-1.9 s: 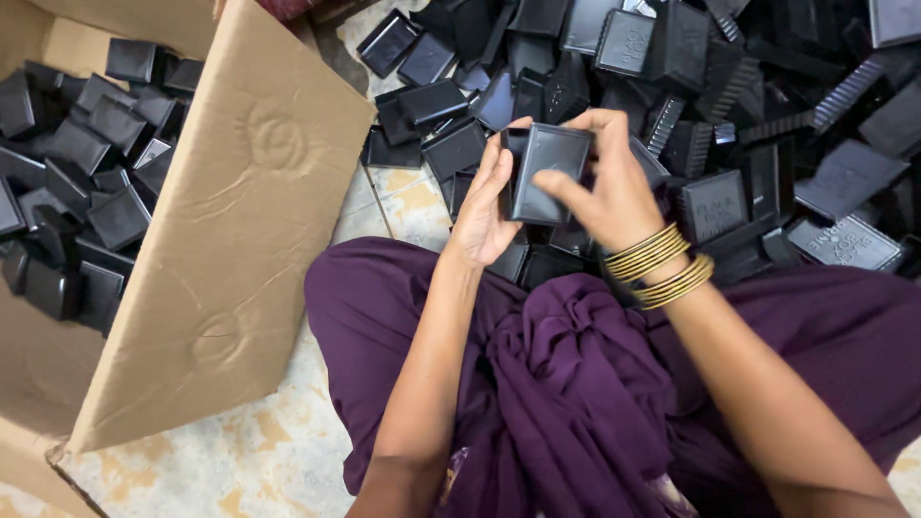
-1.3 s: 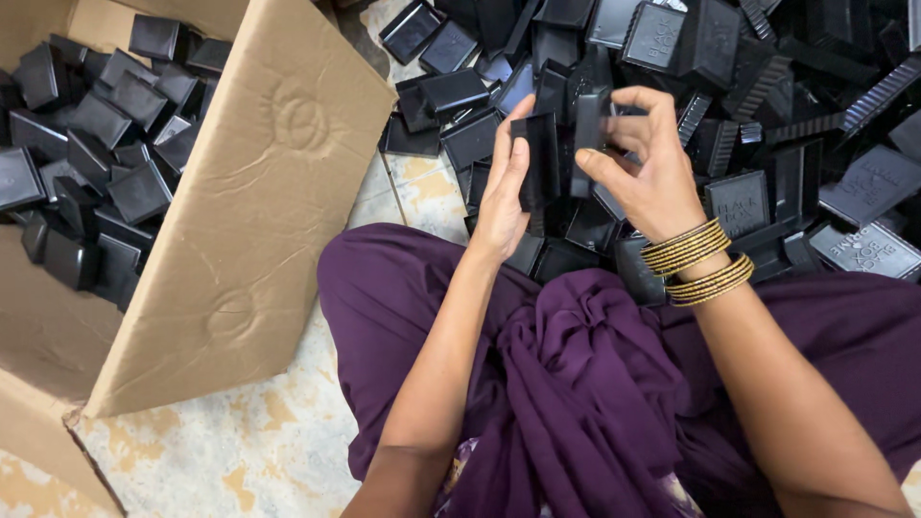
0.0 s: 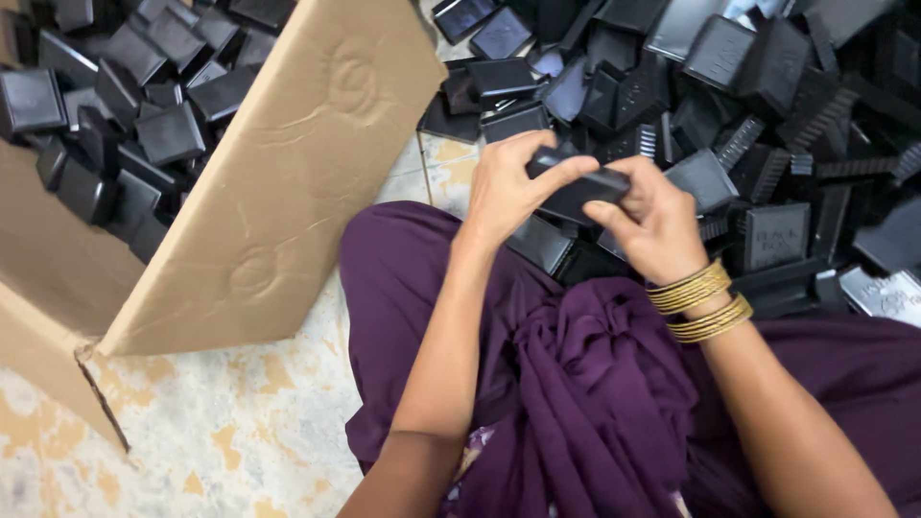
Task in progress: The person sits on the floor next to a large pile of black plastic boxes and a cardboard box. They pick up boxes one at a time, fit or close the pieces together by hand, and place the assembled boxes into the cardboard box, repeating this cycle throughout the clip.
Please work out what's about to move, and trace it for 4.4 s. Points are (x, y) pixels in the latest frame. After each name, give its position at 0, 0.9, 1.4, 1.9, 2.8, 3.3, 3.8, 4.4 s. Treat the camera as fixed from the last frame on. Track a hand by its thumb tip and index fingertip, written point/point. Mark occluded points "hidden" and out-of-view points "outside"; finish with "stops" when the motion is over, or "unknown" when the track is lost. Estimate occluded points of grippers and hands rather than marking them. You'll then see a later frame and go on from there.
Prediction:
black plastic box lid: hidden hidden (608, 160) (596, 164) (580, 167) (575, 168) (572, 165) (568, 164)
black plastic box base: (502, 78) (542, 130) (563, 160) (560, 166) stops
left hand: (584, 161)/(541, 170) (405, 103)/(410, 93) (564, 133)/(576, 117) (575, 156)/(583, 131) (539, 132)/(570, 101) (541, 133)/(572, 103) (537, 137)/(566, 101) (540, 143)/(564, 104)
right hand: (587, 204)/(598, 174) (484, 124)/(455, 81) (595, 178)/(620, 132) (594, 193)/(634, 137) (571, 206)/(606, 128) (567, 208)/(600, 131) (564, 211)/(594, 131) (561, 213)/(589, 131)

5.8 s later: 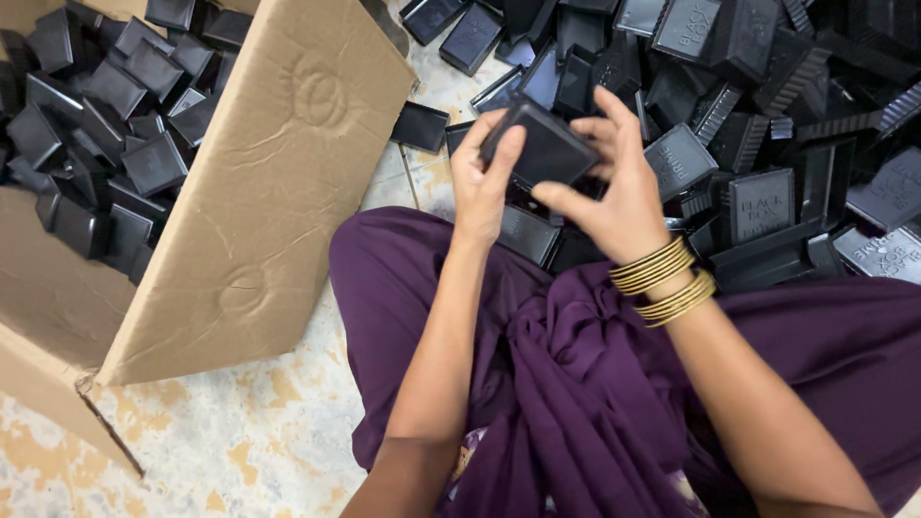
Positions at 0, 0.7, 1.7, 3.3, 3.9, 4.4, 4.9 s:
black plastic box lid: (544, 147) (522, 172) hidden hidden hidden hidden hidden
black plastic box base: (535, 152) (516, 192) hidden hidden hidden hidden hidden
black ribbed plastic box lid: hidden hidden hidden hidden hidden (511, 118) (620, 108)
left hand: (523, 131)/(527, 117) (459, 129)/(477, 155) (366, 133)/(391, 128) (402, 147)/(408, 139) (398, 139)/(411, 124) (426, 109)/(464, 109) (575, 149)/(606, 152)
right hand: (543, 192)/(576, 114) (530, 204)/(552, 192) unknown

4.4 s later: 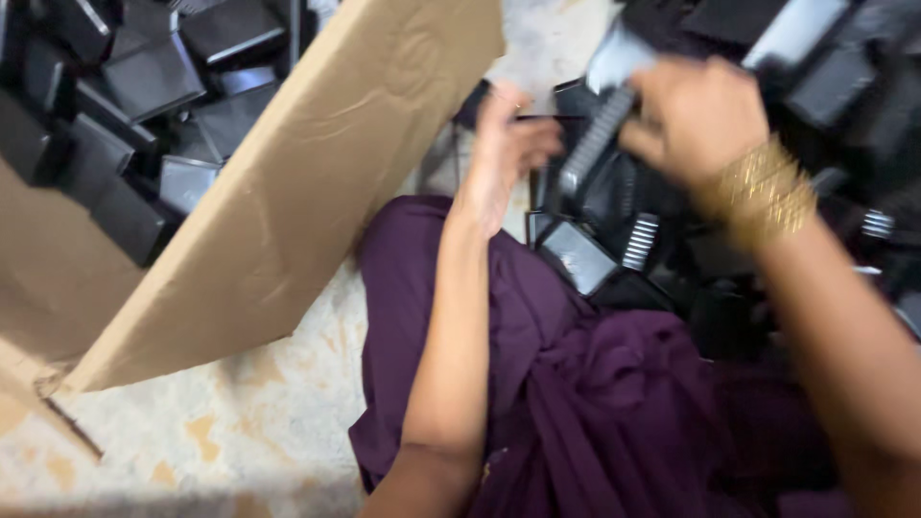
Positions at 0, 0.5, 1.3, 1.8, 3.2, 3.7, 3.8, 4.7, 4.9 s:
black ribbed plastic box lid: (599, 138) (734, 171) (675, 203) (646, 198) hidden hidden hidden hidden hidden
black plastic box base: hidden (639, 244) (624, 202) (628, 198) hidden hidden hidden hidden hidden
black plastic box base: (550, 143) (550, 143) (550, 143) (550, 143) (550, 143) (555, 143) (549, 133) (612, 181) (628, 171)
black plastic box lid: hidden hidden hidden hidden hidden (812, 186) (774, 197) (661, 190) (673, 174)
left hand: (513, 106)/(541, 108) (675, 203)/(689, 204) (604, 145)/(660, 130) (603, 155)/(642, 119) (437, 113)/(458, 102) (539, 171)/(550, 132) (530, 157)/(540, 132) (606, 140)/(628, 136) (600, 145)/(631, 108)
right hand: (624, 130)/(636, 98) (738, 233)/(760, 220) (657, 233)/(709, 159) (617, 246)/(672, 175) (723, 18)/outside (827, 191)/(865, 175) (774, 218)/(822, 203) (630, 227)/(679, 166) (648, 214)/(707, 144)

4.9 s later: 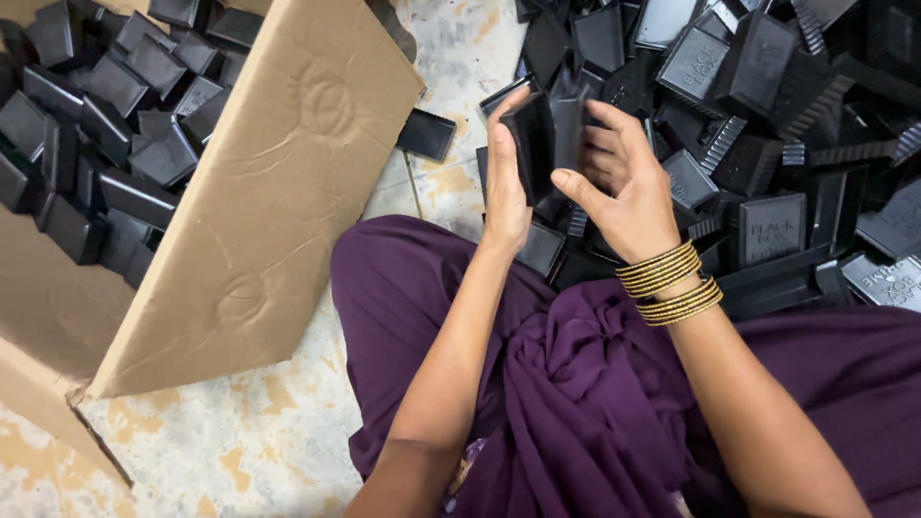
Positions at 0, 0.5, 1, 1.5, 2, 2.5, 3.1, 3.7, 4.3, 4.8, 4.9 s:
black plastic box base: (530, 148) (528, 161) (537, 167) (529, 198) hidden hidden hidden hidden hidden hidden hidden
black plastic box lid: (567, 141) (554, 157) (546, 157) (532, 185) hidden hidden hidden hidden hidden hidden hidden
black plastic box base: (426, 135) (426, 135) (426, 135) (426, 135) (426, 135) (461, 134) hidden hidden (521, 155) (535, 166) (533, 164)
black plastic box lid: hidden hidden hidden hidden hidden hidden hidden (707, 83) (705, 97) (561, 156) (565, 154)
left hand: (496, 131)/(527, 96) (510, 132)/(538, 102) (470, 132)/(502, 121) (446, 131)/(491, 164) (386, 147)/(409, 141) (416, 141)/(422, 132) (515, 159)/(499, 117) (511, 123)/(484, 81) (478, 125)/(524, 97) (507, 127)/(542, 96) (507, 129)/(542, 100)
right hand: (554, 181)/(591, 108) (542, 197)/(575, 114) (551, 192)/(568, 140) (551, 210)/(563, 190) (375, 48)/(385, 51) (475, 160)/(475, 139) (589, 10)/outside (743, 103)/(760, 70) (681, 155)/(740, 104) (563, 201)/(584, 130) (563, 199)/(586, 129)

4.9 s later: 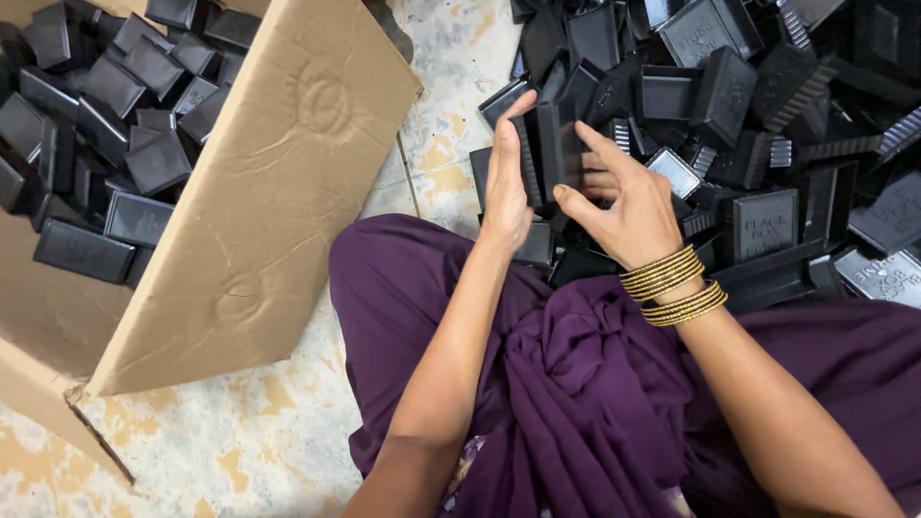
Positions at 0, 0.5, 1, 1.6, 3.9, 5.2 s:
black plastic box base: (528, 161) (536, 161) (533, 186) hidden hidden hidden
black plastic box lid: (560, 151) (551, 155) (540, 172) hidden hidden hidden
left hand: (502, 126)/(536, 97) (508, 128)/(543, 99) (541, 156)/(495, 170) (299, 125)/(309, 79) (518, 162)/(510, 136) (559, 217)/(557, 174)
right hand: (558, 195)/(581, 126) (547, 207)/(568, 135) (552, 206)/(568, 179) (550, 260)/(544, 228) (562, 65)/(605, 9) (605, 147)/(631, 107)

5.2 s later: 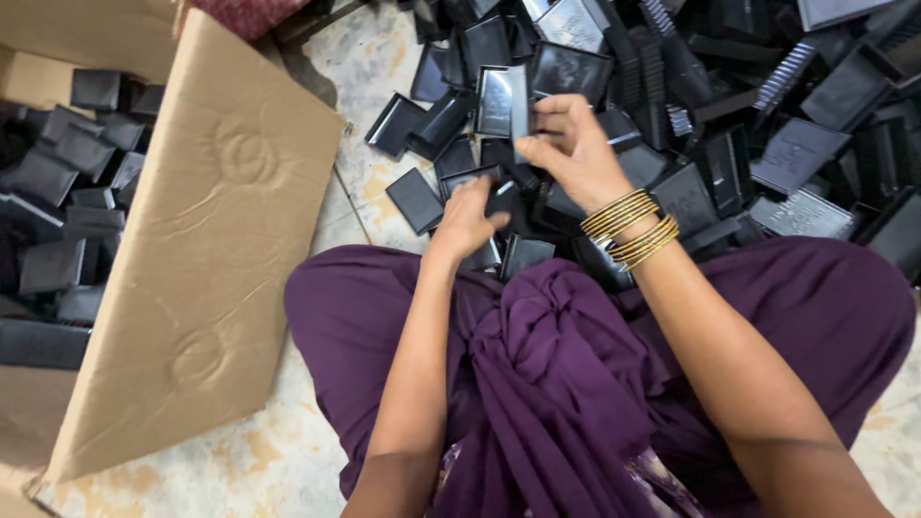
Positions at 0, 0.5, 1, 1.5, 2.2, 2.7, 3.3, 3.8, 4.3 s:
black plastic box lid: (520, 112) (495, 135) (460, 175) (458, 166) (465, 166) (456, 189) (421, 194) hidden hidden
black plastic box base: (497, 199) (461, 139) (433, 174) (446, 169) (449, 173) (452, 203) (421, 207) hidden hidden
left hand: (504, 219)/(494, 179) (427, 149)/(437, 135) (394, 148)/(392, 143) (411, 157)/(449, 140) (410, 147)/(445, 113) (387, 162)/(414, 175) (344, 169)/(375, 174) (271, 186)/(307, 171) (460, 179)/(416, 169)
right hand: (522, 145)/(539, 105) (498, 169)/(506, 121) (489, 214)/(470, 160) (467, 209)/(472, 152) (463, 211)/(471, 142) (474, 218)/(466, 179) (429, 223)/(425, 190) unknown

